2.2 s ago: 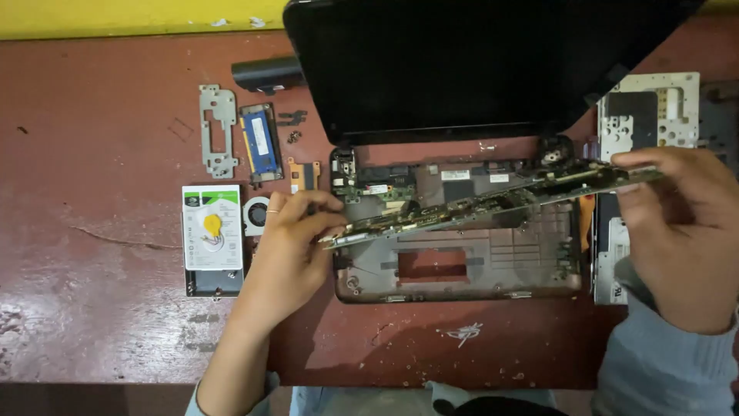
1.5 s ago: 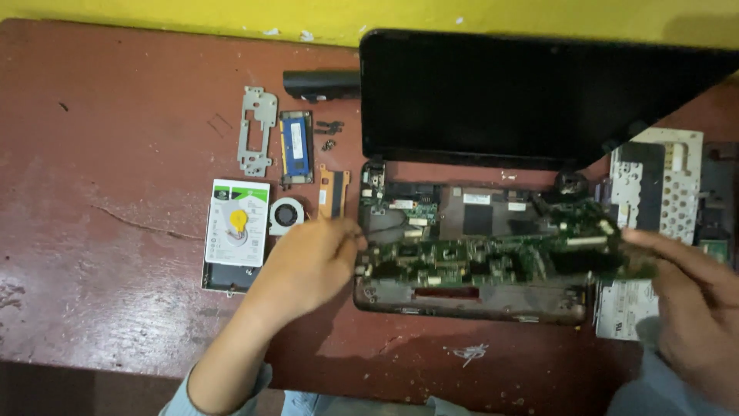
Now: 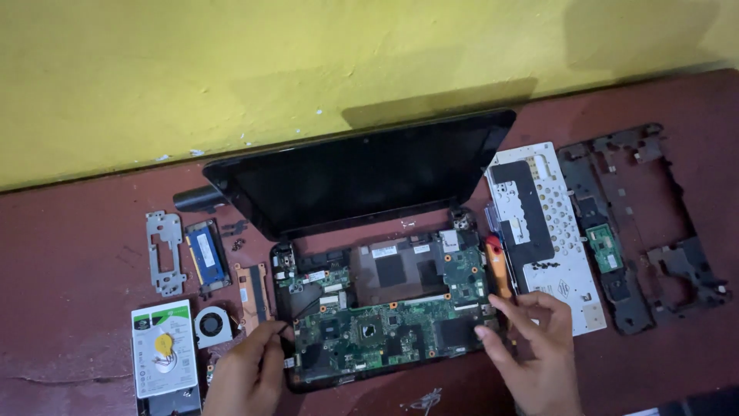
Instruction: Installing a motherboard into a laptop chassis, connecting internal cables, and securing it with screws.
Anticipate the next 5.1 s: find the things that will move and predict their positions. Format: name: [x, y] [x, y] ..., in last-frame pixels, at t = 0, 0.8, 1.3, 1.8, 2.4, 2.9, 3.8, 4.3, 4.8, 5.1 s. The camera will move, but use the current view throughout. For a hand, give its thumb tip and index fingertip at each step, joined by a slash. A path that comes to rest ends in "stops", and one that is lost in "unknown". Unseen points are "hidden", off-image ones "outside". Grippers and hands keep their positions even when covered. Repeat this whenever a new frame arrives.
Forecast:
green laptop motherboard: [410, 324] [408, 320] [410, 324] [411, 326] [413, 321] [415, 320] [414, 322] [413, 321] [387, 324] [390, 324]
left hand: [275, 339]/[292, 338] [303, 344]/[295, 336] [306, 342]/[300, 340] [308, 343]/[299, 346] [316, 341]/[307, 347] [320, 346]/[305, 350] [309, 346]/[307, 344] [320, 352]/[293, 369] [293, 328]/[289, 321] [329, 345]/[316, 310]
right hand: [484, 333]/[493, 300] [450, 354]/[480, 305] [437, 303]/[467, 250] [440, 283]/[469, 266] [440, 279]/[466, 270] [444, 276]/[482, 247] [493, 266]/[495, 255] [484, 269]/[491, 258] [395, 353]/[387, 304] [391, 350]/[386, 301]

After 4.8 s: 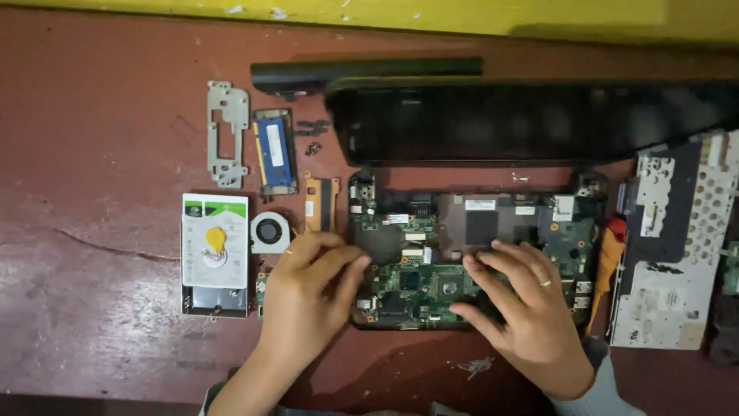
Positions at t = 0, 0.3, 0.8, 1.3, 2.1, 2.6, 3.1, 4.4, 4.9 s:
green laptop motherboard: [468, 284] [468, 284] [489, 289] stops
left hand: [364, 262]/[359, 252] [394, 287]/[389, 247] [400, 291]/[395, 256] [400, 289]/[398, 256] [399, 293]/[383, 259] [389, 286]/[381, 260] [389, 285]/[380, 265] [373, 288]/[377, 268] [370, 294]/[380, 268]
right hand: [455, 310]/[466, 260] [453, 308]/[466, 256] [525, 257]/[538, 226] [530, 231]/[567, 214] [575, 234]/[581, 212] [601, 244]/[594, 222] [536, 232]/[560, 218] [634, 273]/[621, 248] [598, 255]/[609, 236]

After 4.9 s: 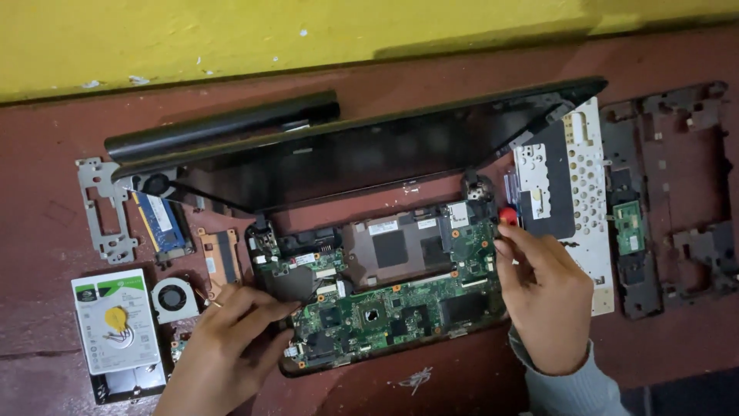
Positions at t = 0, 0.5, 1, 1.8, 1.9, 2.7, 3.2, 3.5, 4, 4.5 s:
left hand: [292, 334]/[297, 307] [286, 331]/[288, 307] [214, 341]/[210, 334] [20, 343]/[37, 342] [49, 333]/[58, 333] [430, 282]/[421, 295] [493, 260]/[486, 277] [504, 265]/[492, 273] [482, 260]/[482, 256] [485, 265]/[485, 258]
right hand: [498, 247]/[503, 228] [502, 247]/[501, 225] [519, 252]/[537, 250] [560, 228]/[572, 211] [547, 245]/[548, 226] [501, 288]/[497, 263] [508, 278]/[507, 259] [506, 287]/[503, 262] [507, 282]/[505, 259] [508, 281]/[503, 258]

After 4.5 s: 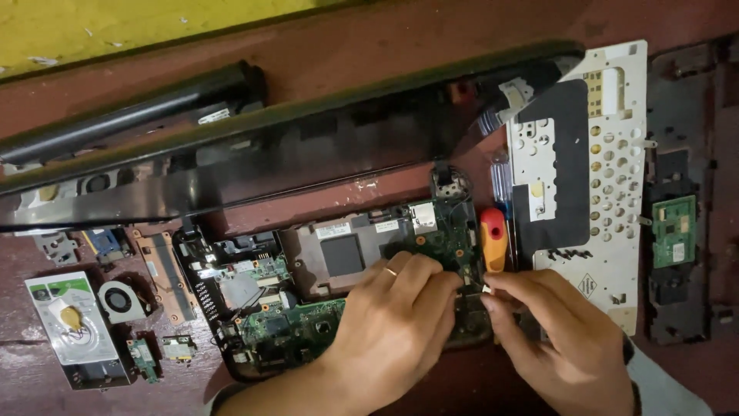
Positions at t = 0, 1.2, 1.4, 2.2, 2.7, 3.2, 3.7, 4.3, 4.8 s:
left hand: [454, 290]/[454, 281] [431, 280]/[450, 284] [451, 275]/[449, 278] [452, 270]/[454, 273] [474, 290]/[464, 279] [461, 255]/[448, 279] [475, 286]/[456, 295] [463, 274]/[454, 273] [472, 274]/[457, 287]

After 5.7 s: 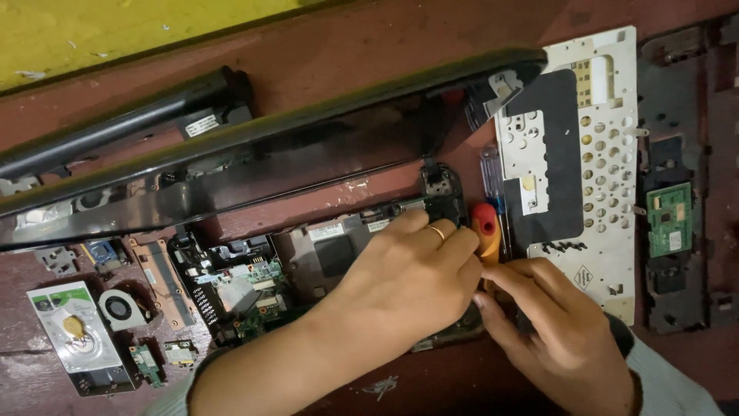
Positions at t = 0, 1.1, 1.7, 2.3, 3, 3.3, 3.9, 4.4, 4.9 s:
left hand: [452, 250]/[449, 278] [453, 273]/[441, 294] [457, 271]/[447, 294] [453, 273]/[447, 283] [451, 271]/[446, 290] [453, 271]/[451, 282] [447, 276]/[445, 285] [445, 275]/[447, 290] [386, 258]/[390, 272]
right hand: [481, 301]/[483, 266] [481, 299]/[482, 267] [486, 298]/[485, 267] [484, 299]/[481, 265] [483, 300]/[480, 266] [482, 302]/[480, 266] [480, 303]/[481, 267] [479, 304]/[481, 271] [465, 304]/[471, 288]

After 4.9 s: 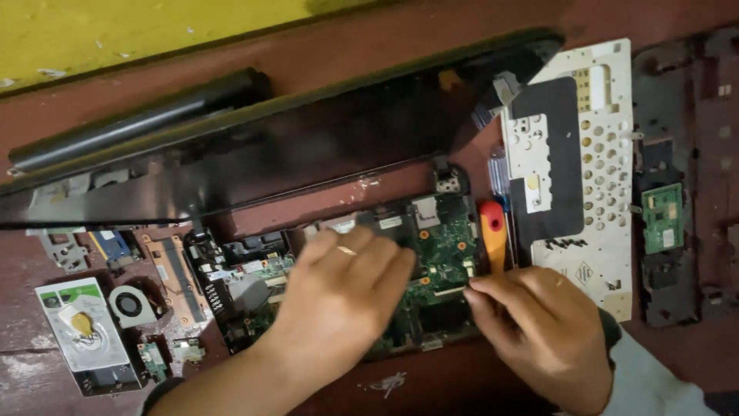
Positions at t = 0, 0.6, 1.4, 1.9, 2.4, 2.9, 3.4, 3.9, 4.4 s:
black cable with white connector: [472, 278] [467, 265] [466, 260] [468, 263] [472, 262] [474, 258] [447, 231] [455, 231] [459, 228]
left hand: [396, 252]/[401, 264] [444, 233]/[431, 266] [443, 253]/[441, 250] [434, 255]/[451, 239] [459, 258]/[454, 235] [417, 234]/[421, 226] [424, 225]/[414, 233] [418, 224]/[423, 230] [430, 212]/[428, 228]
right hand: [470, 298]/[476, 282] [471, 266]/[473, 268] [474, 270]/[468, 267] [459, 288]/[461, 277] [462, 306]/[466, 281] [457, 287]/[459, 273] [448, 259]/[446, 240] [449, 241]/[459, 246] [456, 237]/[463, 242]

